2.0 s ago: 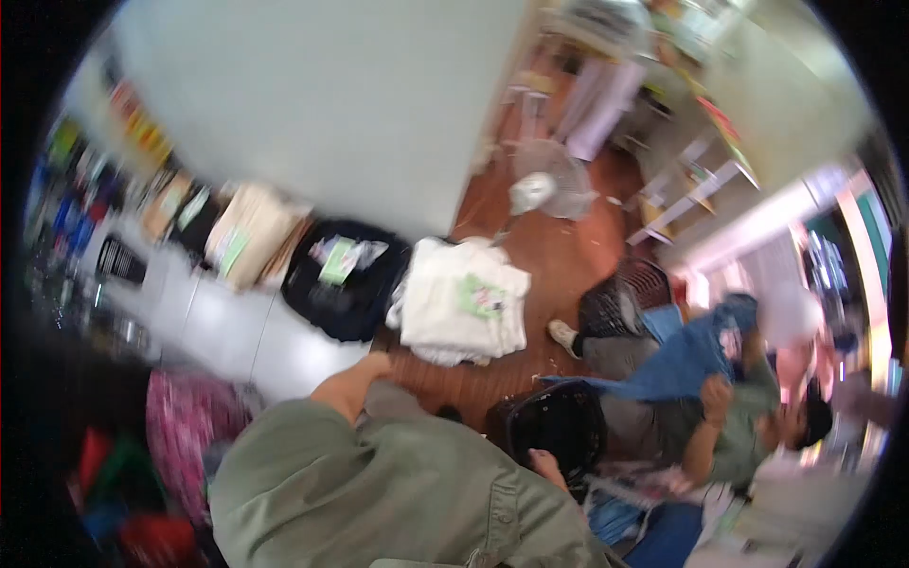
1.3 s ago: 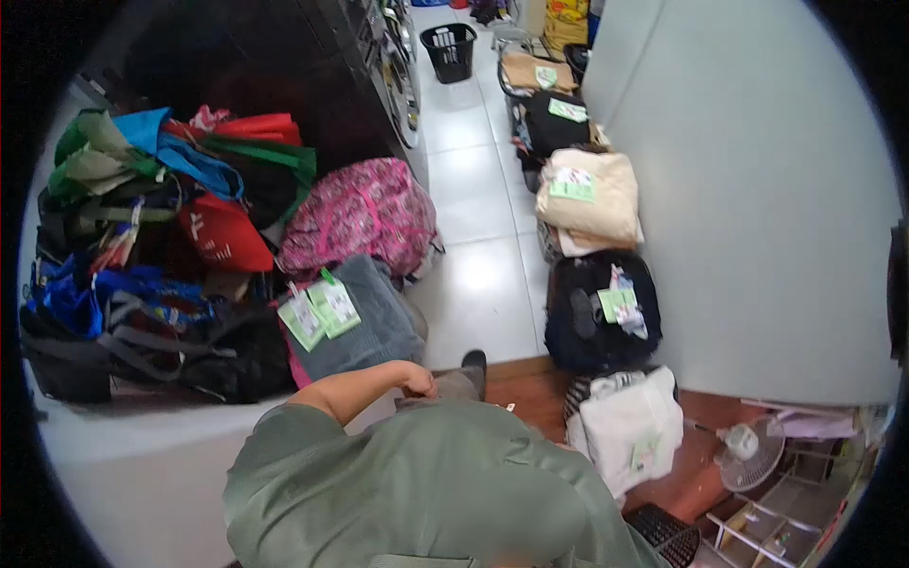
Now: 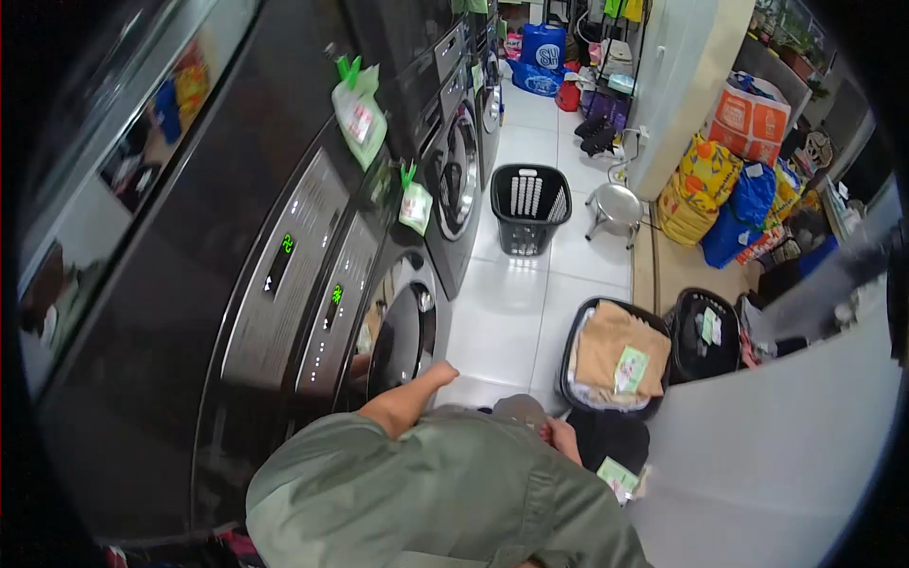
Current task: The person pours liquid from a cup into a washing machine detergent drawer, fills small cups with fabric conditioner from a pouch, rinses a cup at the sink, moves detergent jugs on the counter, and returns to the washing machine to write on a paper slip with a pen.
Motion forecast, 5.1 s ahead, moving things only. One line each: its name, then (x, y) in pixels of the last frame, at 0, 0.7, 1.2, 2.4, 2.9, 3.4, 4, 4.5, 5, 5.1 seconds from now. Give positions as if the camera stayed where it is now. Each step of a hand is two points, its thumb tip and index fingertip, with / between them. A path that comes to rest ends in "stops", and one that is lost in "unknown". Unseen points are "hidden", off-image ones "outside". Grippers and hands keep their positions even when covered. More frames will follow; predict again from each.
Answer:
left hand: (460, 372)/(455, 376) (479, 230)/(476, 236) (501, 181)/(497, 188) (496, 85)/(487, 81) (496, 90)/(487, 84) (512, 143)/(511, 144) (525, 66)/(524, 70) (495, 42)/(494, 45) (479, 36)/(477, 38) (473, 27)/(472, 28)
right hand: (545, 415)/(541, 425) (602, 214)/(601, 221) (578, 166)/(581, 170) (632, 168)/(633, 172) (624, 158)/(625, 164) (614, 130)/(617, 134) (552, 31)/(549, 32) (549, 12)/(547, 13) outside outside

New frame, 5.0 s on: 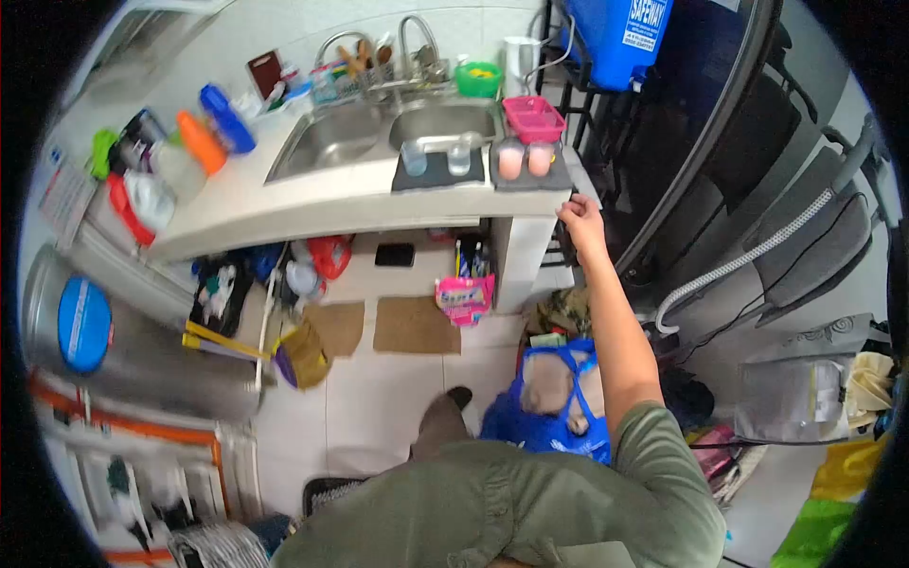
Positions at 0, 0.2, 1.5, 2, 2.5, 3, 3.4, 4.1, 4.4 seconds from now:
small clear plastic measuring cup: (540, 159) (540, 159) outside hidden hidden hidden hidden hidden hidden
left hand: (385, 483)/(383, 482) (350, 426)/(349, 424) (544, 479)/(541, 477) (637, 551)/(634, 548) unknown
right hand: (559, 210)/(572, 198) (543, 169)/(568, 156) outside unknown

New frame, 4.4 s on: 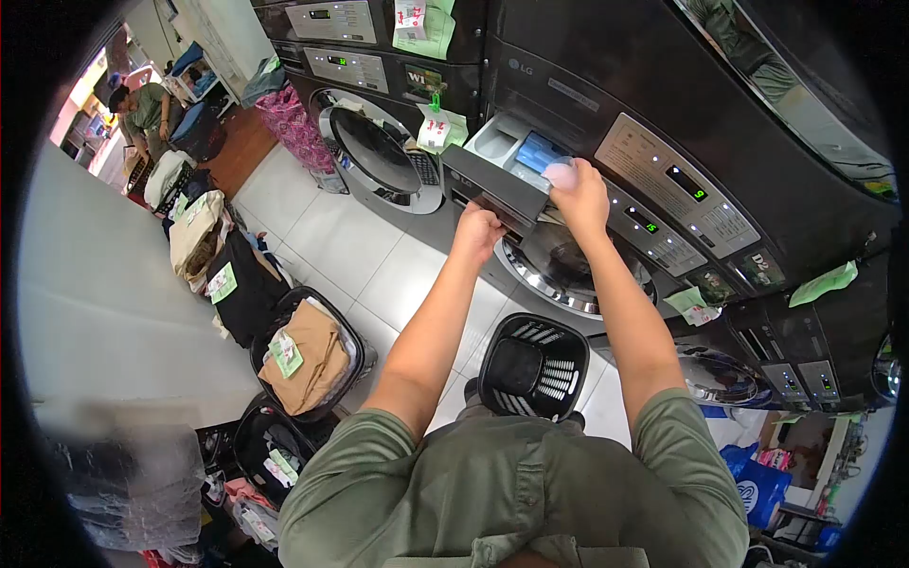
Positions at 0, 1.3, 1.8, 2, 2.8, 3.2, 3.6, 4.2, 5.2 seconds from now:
small clear plastic measuring cup: (561, 175) (570, 170) (617, 296) (660, 360) (743, 470) (734, 526) (732, 533) (747, 521) (739, 524)
washing machine detergent drawer: (504, 169) (510, 172) (529, 155) (466, 112) stops
green paper slip with white receipt: (789, 416) (789, 416) (789, 416) (789, 416) (789, 416) (789, 416) (789, 428) (794, 438) (795, 439)
left hand: (499, 222)/(497, 192) (499, 222)/(499, 193) (521, 179)/(526, 169) (525, 158)/(532, 146) (707, 414)/(713, 406) (768, 433)/(778, 427) (775, 433)/(781, 426) (779, 442)/(789, 437) (791, 438)/(788, 435)
right hand: (562, 189)/(576, 163) (557, 182)/(584, 167) (603, 305)/(625, 292) (646, 366)/(663, 360) (737, 473)/(745, 469) (733, 522)/(736, 523) (732, 531)/(733, 533) (749, 518)/(750, 520) (741, 520)/(742, 521)

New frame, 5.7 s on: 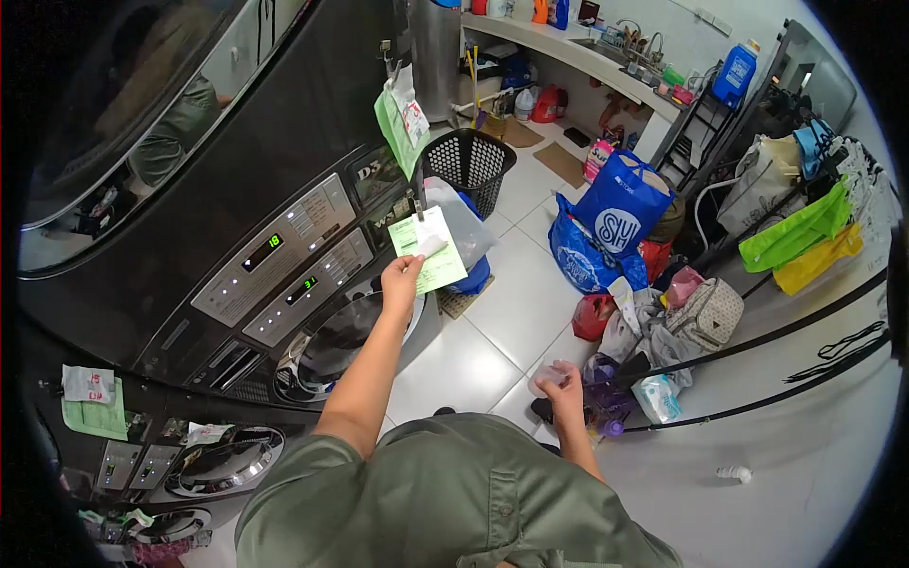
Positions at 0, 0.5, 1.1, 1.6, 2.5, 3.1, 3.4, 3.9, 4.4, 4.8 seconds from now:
small clear plastic measuring cup: (550, 378) (529, 379) (515, 390) stops
right hand: (538, 381)/(556, 363) (518, 381)/(530, 362) (504, 396)/(516, 374) stops

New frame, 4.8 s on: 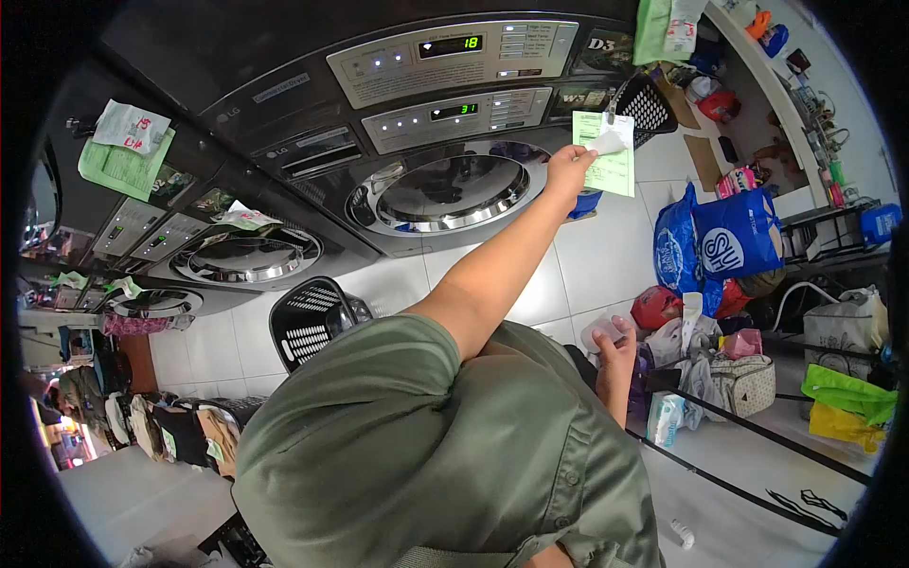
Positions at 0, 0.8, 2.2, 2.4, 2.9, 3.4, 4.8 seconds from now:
small clear plastic measuring cup: (602, 335) (625, 304) (823, 187) (836, 191) stops
pink Surf fabric conditioner pouch: (739, 180) (739, 180) (739, 180) (739, 180) (739, 180) (739, 180) (842, 213)
left hand: (595, 153)/(593, 157) (574, 211)/(575, 207) (696, 101)/(691, 100) (718, 106)/(715, 105) (764, 150)/(763, 149) (750, 181)/(754, 182) (851, 160)/(854, 167)
right hand: (596, 335)/(614, 319) (622, 302)/(637, 293) (821, 179)/(827, 187) (833, 184)/(839, 193) (831, 190)/(838, 199) (796, 194)/(799, 204) (848, 190)/(850, 194)

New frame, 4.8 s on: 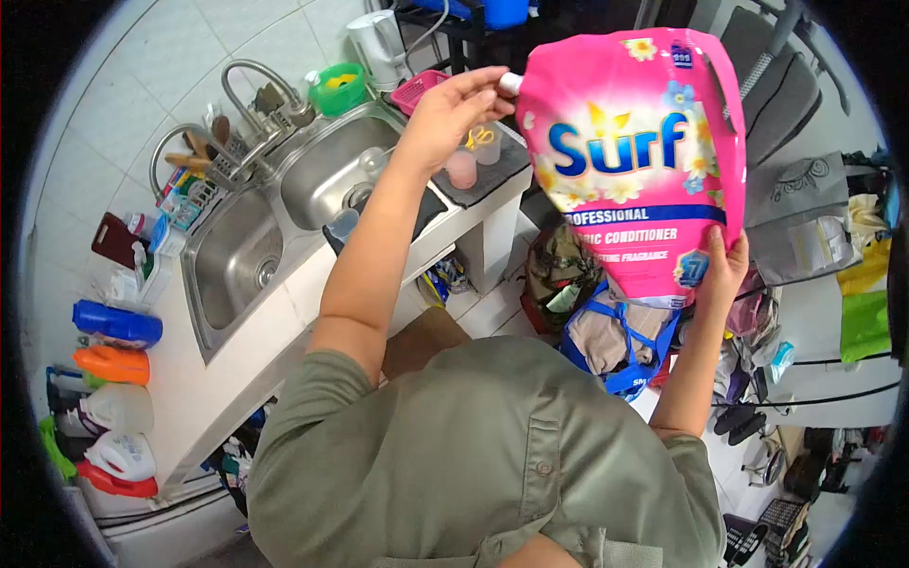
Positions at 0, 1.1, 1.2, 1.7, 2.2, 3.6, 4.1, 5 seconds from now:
pink Surf fabric conditioner pouch: (632, 163) (630, 152) (633, 155) (623, 147) (616, 137) (609, 128) (608, 130) (601, 124)
small white screw cap: (510, 84) (494, 86) (464, 77) (575, 201) (590, 199) (596, 202) stops
left hand: (492, 92)/(504, 71) (487, 69)/(496, 92) (461, 68)/(479, 87) (566, 188)/(580, 200) (579, 188)/(593, 197) (587, 190)/(599, 201) stops
right hand: (715, 228)/(720, 219) (712, 202)/(714, 193) (713, 201)/(715, 193) (699, 172)/(700, 168) (683, 137)/(689, 134) (661, 117)/(665, 101) (654, 114)/(657, 98) (643, 105)/(642, 73)

